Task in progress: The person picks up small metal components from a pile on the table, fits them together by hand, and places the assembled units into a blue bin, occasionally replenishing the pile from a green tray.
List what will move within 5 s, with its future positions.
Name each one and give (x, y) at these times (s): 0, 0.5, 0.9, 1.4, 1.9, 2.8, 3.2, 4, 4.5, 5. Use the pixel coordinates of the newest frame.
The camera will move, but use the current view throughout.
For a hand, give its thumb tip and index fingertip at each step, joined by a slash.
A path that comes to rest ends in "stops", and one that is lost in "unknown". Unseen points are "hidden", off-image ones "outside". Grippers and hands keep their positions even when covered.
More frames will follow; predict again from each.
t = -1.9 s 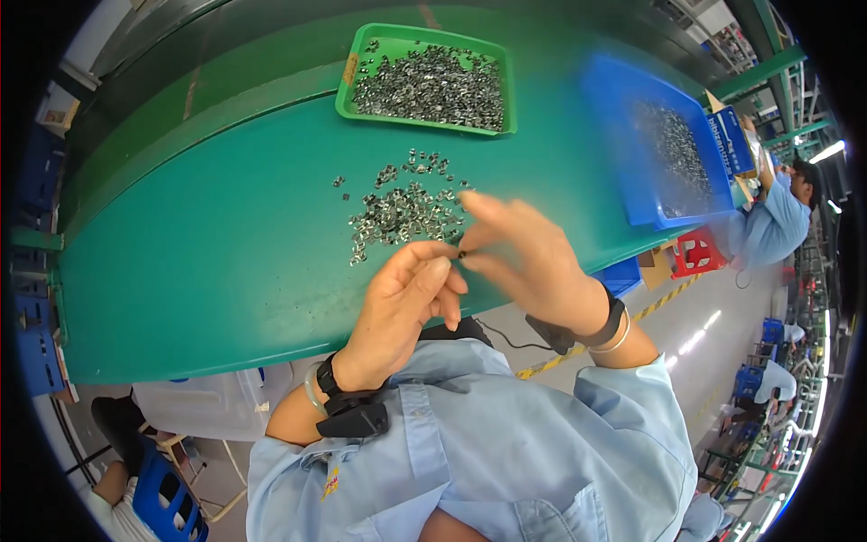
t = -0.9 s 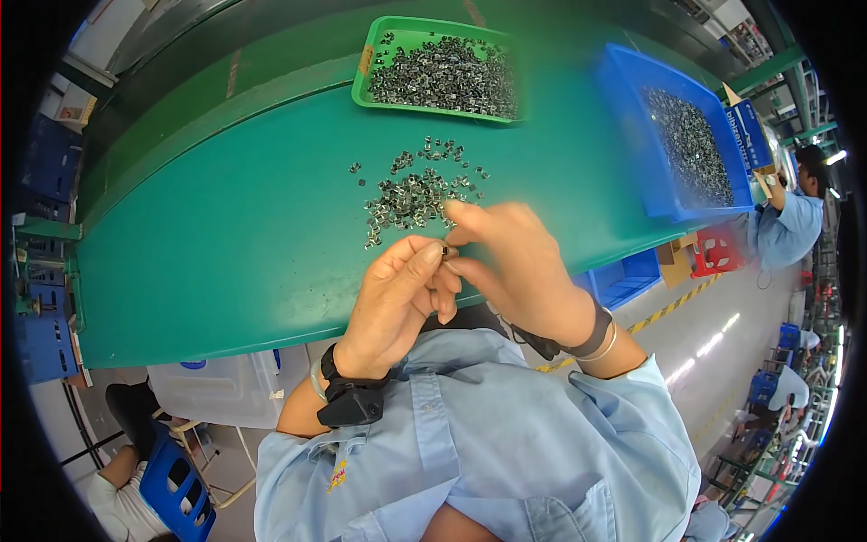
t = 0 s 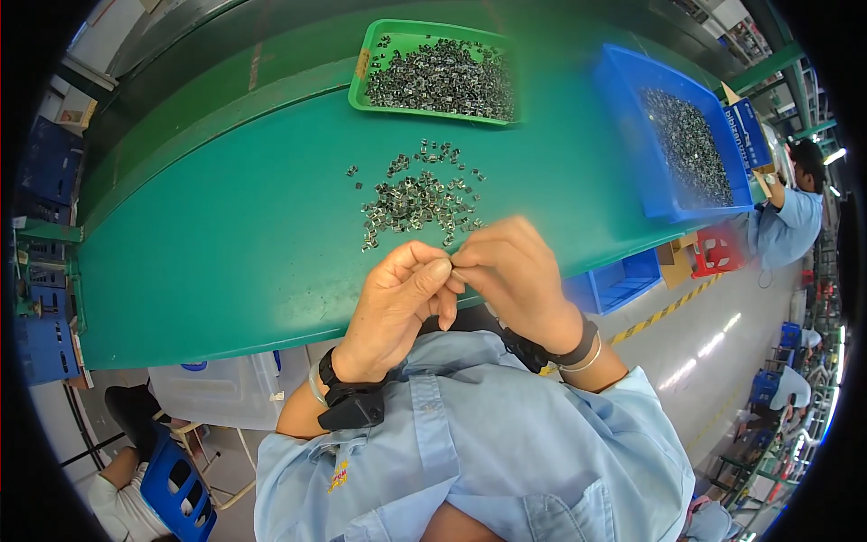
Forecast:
left hand: (437, 263)/(447, 266) (435, 273)/(446, 276) (440, 264)/(450, 273) (432, 263)/(447, 275) (428, 262)/(445, 273) (423, 264)/(444, 268) (422, 262)/(443, 268) stops
right hand: (464, 270)/(466, 258) (461, 288)/(468, 271) (468, 279)/(474, 270) (463, 282)/(468, 270) (456, 277)/(458, 260) (453, 273)/(452, 256) stops

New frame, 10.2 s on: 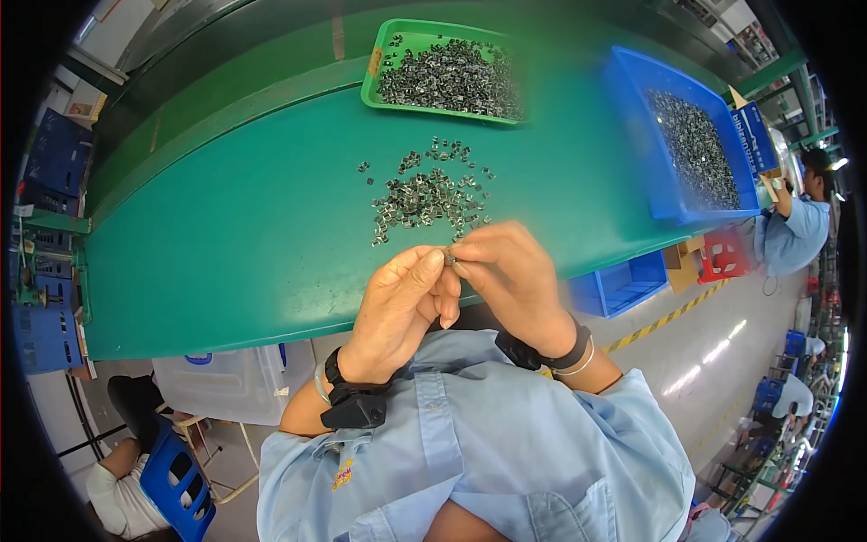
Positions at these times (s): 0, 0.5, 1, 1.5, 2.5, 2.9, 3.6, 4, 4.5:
small dark metal component: (490, 176) (490, 176) (490, 176) (485, 169) (452, 253) (439, 258) (433, 258) (437, 266) (444, 263)
left hand: (430, 252)/(456, 268) (439, 257)/(465, 259) (430, 261)/(453, 248) (432, 261)/(456, 255) (436, 246)/(446, 254) (423, 254)/(438, 263) (417, 257)/(433, 263) (421, 261)/(437, 269) (430, 264)/(443, 269)
right hand: (464, 267)/(462, 251) (470, 255)/(473, 240) (515, 95)/(515, 82) (502, 184)/(501, 168) (462, 260)/(458, 238) (446, 264)/(450, 246) (441, 265)/(444, 255) (449, 273)/(452, 263) (453, 276)/(455, 262)

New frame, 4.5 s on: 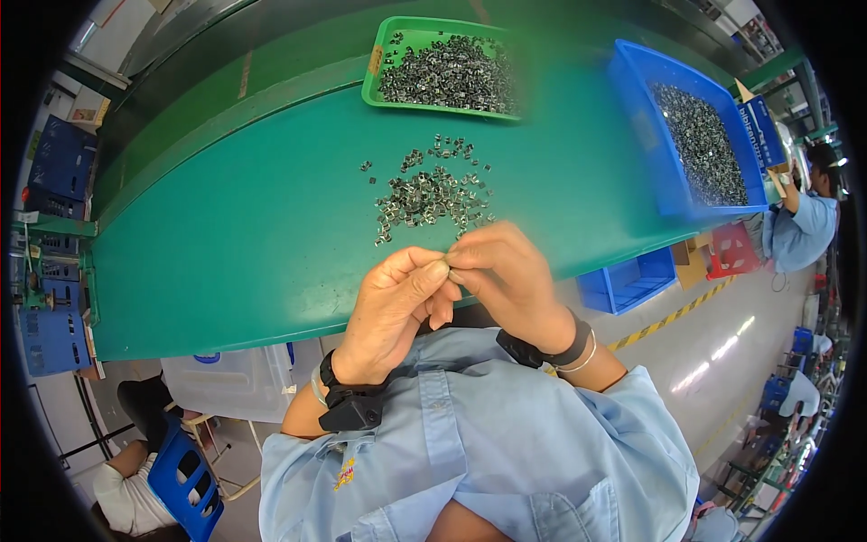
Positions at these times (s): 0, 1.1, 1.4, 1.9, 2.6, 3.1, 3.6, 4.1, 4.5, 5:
small dark metal component: (447, 262) (441, 260) (443, 262) (445, 259) (461, 227) hidden hidden hidden hidden hidden
small dark metal component: hidden hidden hidden hidden hidden (496, 220) (504, 211) (490, 229) (481, 246) (480, 252)
left hand: (432, 263)/(446, 267) (426, 255)/(441, 270) (421, 251)/(440, 270) (427, 253)/(442, 270) (429, 249)/(453, 244) (416, 258)/(439, 248) (428, 260)/(448, 251) (471, 238)/(482, 233) (463, 244)/(475, 245) (463, 255)/(478, 259)
right hand: (457, 274)/(458, 261) (451, 269)/(452, 258) (451, 267)/(455, 257) (453, 265)/(456, 257) (473, 223)/(477, 213) (519, 154)/(522, 142) (507, 225)/(512, 209) (494, 241)/(486, 183) (486, 258)/(477, 219) (485, 263)/(492, 249)

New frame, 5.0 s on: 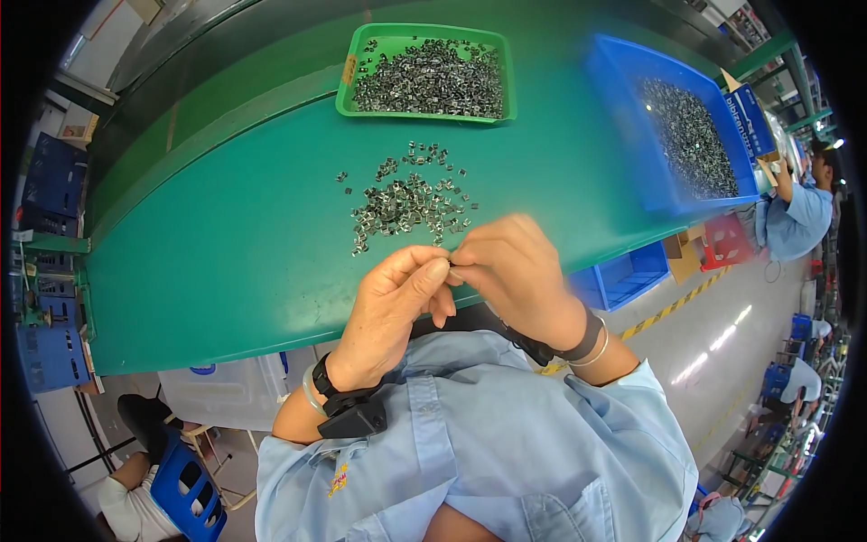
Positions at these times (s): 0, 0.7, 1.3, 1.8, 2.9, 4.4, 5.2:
small dark metal component: (450, 260) (441, 265) (448, 277) (445, 282) (443, 278) hidden hidden
small dark metal component: hidden hidden hidden hidden hidden (454, 248) (436, 266)
left hand: (437, 263)/(453, 265) (426, 266)/(442, 268) (431, 266)/(437, 282) (426, 272)/(441, 279) (427, 266)/(434, 281) (429, 254)/(446, 254) (419, 266)/(436, 271)
right hand: (461, 269)/(466, 256) (452, 275)/(455, 260) (457, 284)/(460, 271) (455, 286)/(459, 273) (451, 283)/(459, 274) (472, 254)/(468, 240) (447, 276)/(447, 262)

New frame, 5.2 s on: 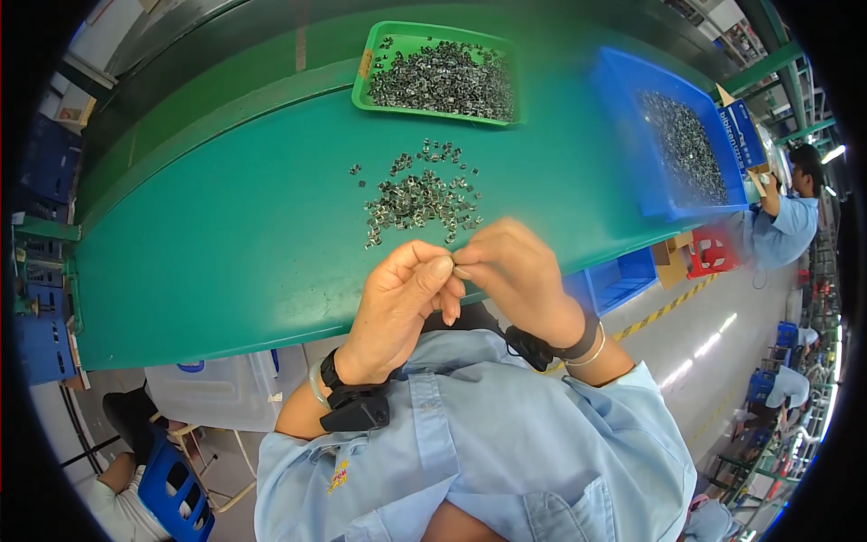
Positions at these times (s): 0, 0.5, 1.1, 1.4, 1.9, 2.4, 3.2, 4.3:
small dark metal component: (452, 260) (457, 275) (457, 281) (458, 285) (461, 275) hidden hidden hidden
small dark metal component: hidden hidden hidden hidden hidden (479, 194) (478, 181) (456, 260)
right hand: (462, 271)/(464, 256) (464, 285)/(469, 270) (465, 287)/(470, 276) (463, 288)/(469, 281) (464, 283)/(474, 272) (496, 108)/(496, 105) (492, 197)/(491, 182) (457, 267)/(467, 257)

